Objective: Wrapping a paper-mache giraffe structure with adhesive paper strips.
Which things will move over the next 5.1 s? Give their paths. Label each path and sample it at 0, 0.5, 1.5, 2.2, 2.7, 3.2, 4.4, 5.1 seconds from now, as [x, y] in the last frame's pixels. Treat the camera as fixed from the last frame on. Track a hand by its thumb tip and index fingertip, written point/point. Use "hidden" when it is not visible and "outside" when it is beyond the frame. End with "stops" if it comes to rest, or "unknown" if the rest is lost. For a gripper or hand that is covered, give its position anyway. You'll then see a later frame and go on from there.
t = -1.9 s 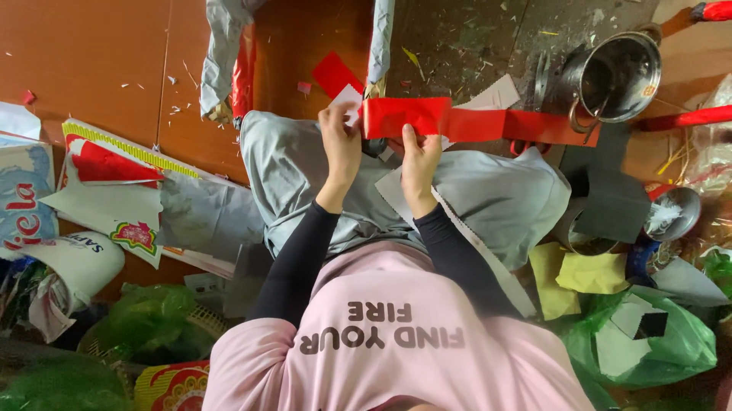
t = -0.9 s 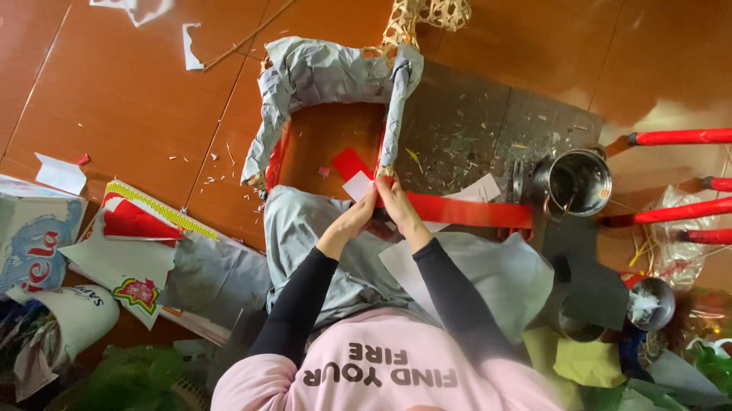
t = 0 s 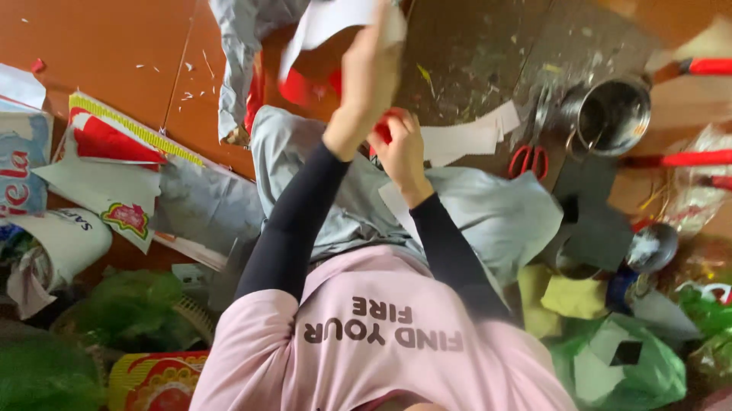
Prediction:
paper-covered woven giraffe frame: [257, 17] [279, 12] [280, 20] [285, 17] [292, 15] [299, 16] outside outside
red paper strip with white back: [337, 29] [398, 84] [465, 114] [329, 33] [410, 79] [455, 100] [421, 47] [431, 91]
left hand: [392, 46]/[389, 2] [392, 114]/[388, 100] [402, 140]/[387, 112] [401, 50]/[398, 25] [393, 120]/[376, 98] [392, 129]/[372, 103] [405, 71]/[392, 19] [397, 105]/[381, 77]
right hand: [371, 132]/[384, 122] [414, 110]/[409, 107] [378, 104]/[381, 115] [371, 126]/[392, 108] [400, 109]/[392, 108] [418, 126]/[411, 121] [412, 87]/[402, 98] [414, 90]/[412, 88]

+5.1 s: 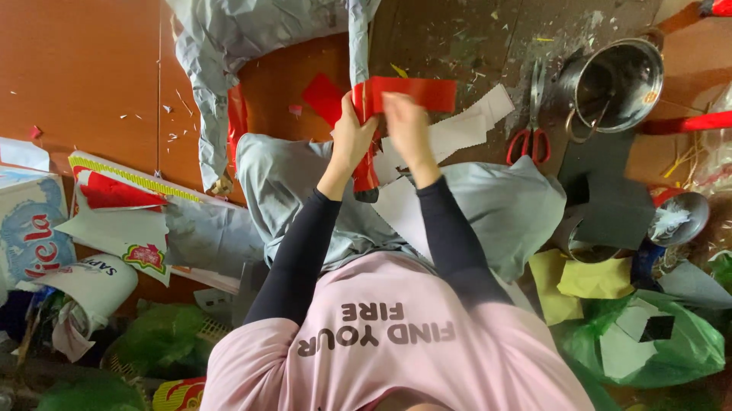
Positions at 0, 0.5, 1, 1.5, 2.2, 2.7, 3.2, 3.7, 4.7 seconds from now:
paper-covered woven giraffe frame: [269, 23] [274, 27] [265, 15] [265, 17] [267, 14] [286, 25] [274, 22] [286, 26] [284, 17]
red paper strip with white back: [406, 95] [334, 88] [398, 56] [368, 78] [358, 32] [369, 39] [355, 44] [369, 52] [392, 50]
thin glue stick: [602, 114] [602, 114] [602, 114] [602, 114] [611, 133] [617, 145] [567, 111] [394, 96] hidden
left hand: [375, 114]/[355, 89] [351, 98]/[296, 66] [372, 65]/[334, 17] [363, 101]/[345, 63] [357, 50]/[341, 10] [361, 42]/[350, 67] [351, 43]/[351, 22] [364, 63]/[365, 27] [370, 39]/[364, 11]
right hand: [386, 98]/[386, 95] [363, 79]/[344, 84] [386, 75]/[376, 87] [362, 63]/[359, 73] [506, 86]/[510, 72] [578, 149]/[582, 140] [539, 132]/[528, 130] [426, 118]/[421, 100] [458, 112]/[460, 103]

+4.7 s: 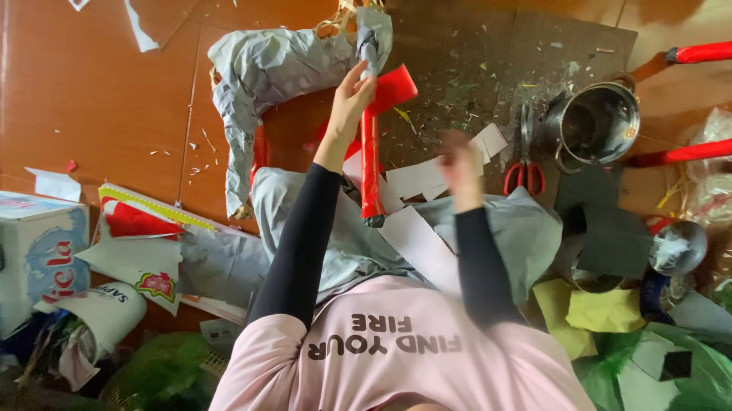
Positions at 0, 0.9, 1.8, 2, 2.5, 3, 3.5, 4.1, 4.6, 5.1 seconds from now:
paper-covered woven giraffe frame: [297, 65] [285, 54] [274, 49] [274, 50] [285, 45] [358, 44] [395, 25] stops
red paper strip with white back: [391, 89] [369, 88] [365, 133] [364, 144] [361, 88] [473, 47] hidden hidden [489, 49] [489, 49]
black paper sheet: [615, 242] [615, 242] [615, 242] [615, 242] [615, 242] [615, 242] [615, 242] [615, 242] [624, 227] [621, 207]
left hand: [372, 80]/[366, 59] [372, 100]/[355, 83] [392, 72]/[369, 39] [379, 60]/[363, 25] [219, 182]/[219, 174] [344, 129]/[342, 119] [392, 205]/[398, 225] [402, 272]/[383, 273] [397, 264]/[388, 271] [411, 256]/[408, 264]
right hand: [453, 142]/[454, 135] [375, 86]/[372, 87] [377, 79]/[345, 78] [384, 130]/[351, 143] [370, 185]/[354, 171] [511, 117]/[488, 121] [494, 296]/[446, 282] [559, 347]/[538, 334] [595, 221]/[607, 218] [617, 220]/[623, 229]

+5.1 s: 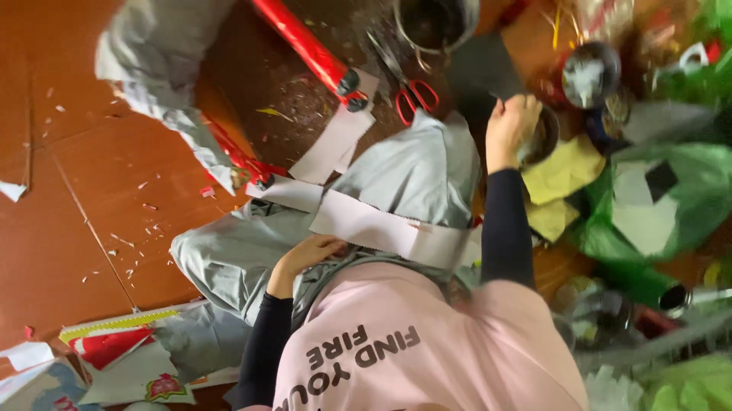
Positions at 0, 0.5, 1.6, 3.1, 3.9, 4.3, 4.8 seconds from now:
black paper sheet: [498, 86] [316, 194] [327, 203] [283, 186] [299, 187] [307, 182] [300, 192]
left hand: [340, 242]/[345, 249] [337, 193]/[332, 179] [316, 188]/[317, 187] [308, 196]/[300, 190] [282, 197]/[277, 183] [288, 198]/[289, 191] [283, 201]/[296, 195]
right hand: [499, 100]/[507, 105] [315, 184]/[338, 188] [358, 178]/[357, 168] [311, 199]/[301, 202] [327, 178]/[320, 175] [333, 168]/[331, 167] [319, 179]/[314, 175]

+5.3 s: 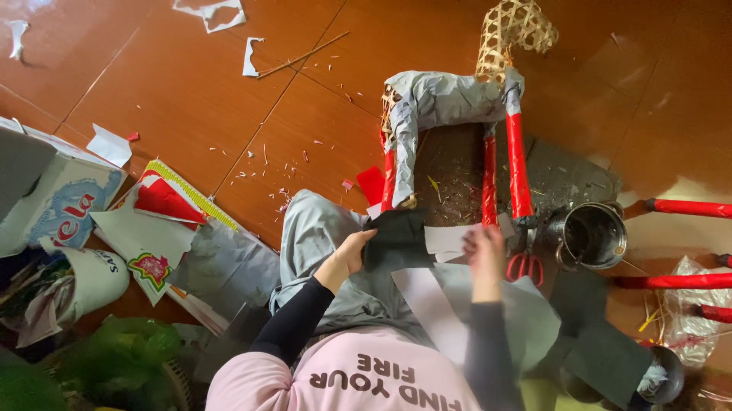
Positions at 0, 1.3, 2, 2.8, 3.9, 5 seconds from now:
paper-covered woven giraffe frame: [452, 99] [459, 120] [409, 156] [422, 141] [420, 147] [449, 127]
red paper strip with white back: [516, 142] [526, 165] [517, 168] stops
black paper sheet: [397, 240] [392, 235] [407, 240] [393, 214] [409, 216] [410, 213]
left hand: [376, 230]/[390, 236] [377, 229]/[388, 235] [381, 230]/[396, 235] [401, 224]/[406, 219] [414, 207]/[400, 192] [414, 209]/[416, 208]
right hand: [478, 227]/[481, 226] [523, 241]/[503, 242] [446, 247]/[461, 222] [412, 208]/[419, 208] [424, 213]/[423, 207] [420, 201]/[435, 190]

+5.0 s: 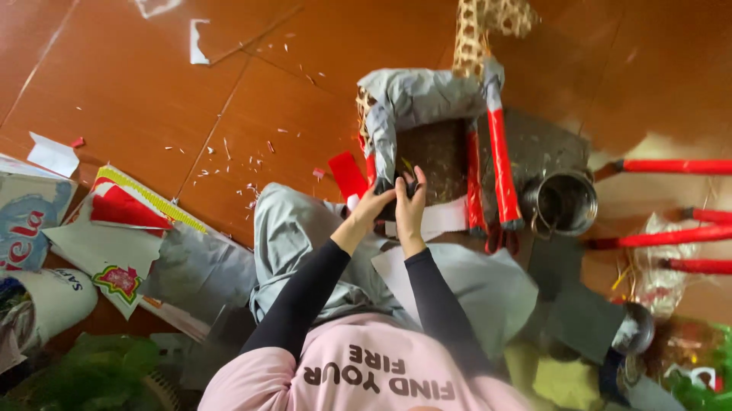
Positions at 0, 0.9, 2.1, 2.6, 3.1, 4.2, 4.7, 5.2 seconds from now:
paper-covered woven giraffe frame: [426, 98] [430, 86] [436, 95] [434, 96] [434, 96] [439, 98] [454, 91] [444, 97]
red paper strip with white back: [498, 139] [500, 128] [502, 151] [498, 151] [500, 150] [509, 151] [529, 140] [522, 144]
black paper sheet: [392, 192] [387, 192] [386, 195] [383, 193] [385, 197] [380, 203] [387, 196] [387, 198]
white-backed serrated paper strip: [406, 288] [406, 288] [387, 293] [403, 275] [402, 270] [594, 190] [584, 184] [565, 214]
left hand: [396, 187]/[397, 185] [388, 169]/[396, 175] [400, 189]/[396, 186] [397, 189]/[396, 188] [397, 191]/[393, 189] [392, 197]/[389, 186] [398, 195]/[376, 160] [398, 198]/[375, 155]
right hand: [402, 179]/[415, 166] [373, 153]/[402, 127] [394, 272]/[400, 247] [420, 250]/[421, 248] [416, 251]/[415, 246] [599, 182]/[608, 182] [578, 176]/[583, 180] [561, 194]/[555, 187]

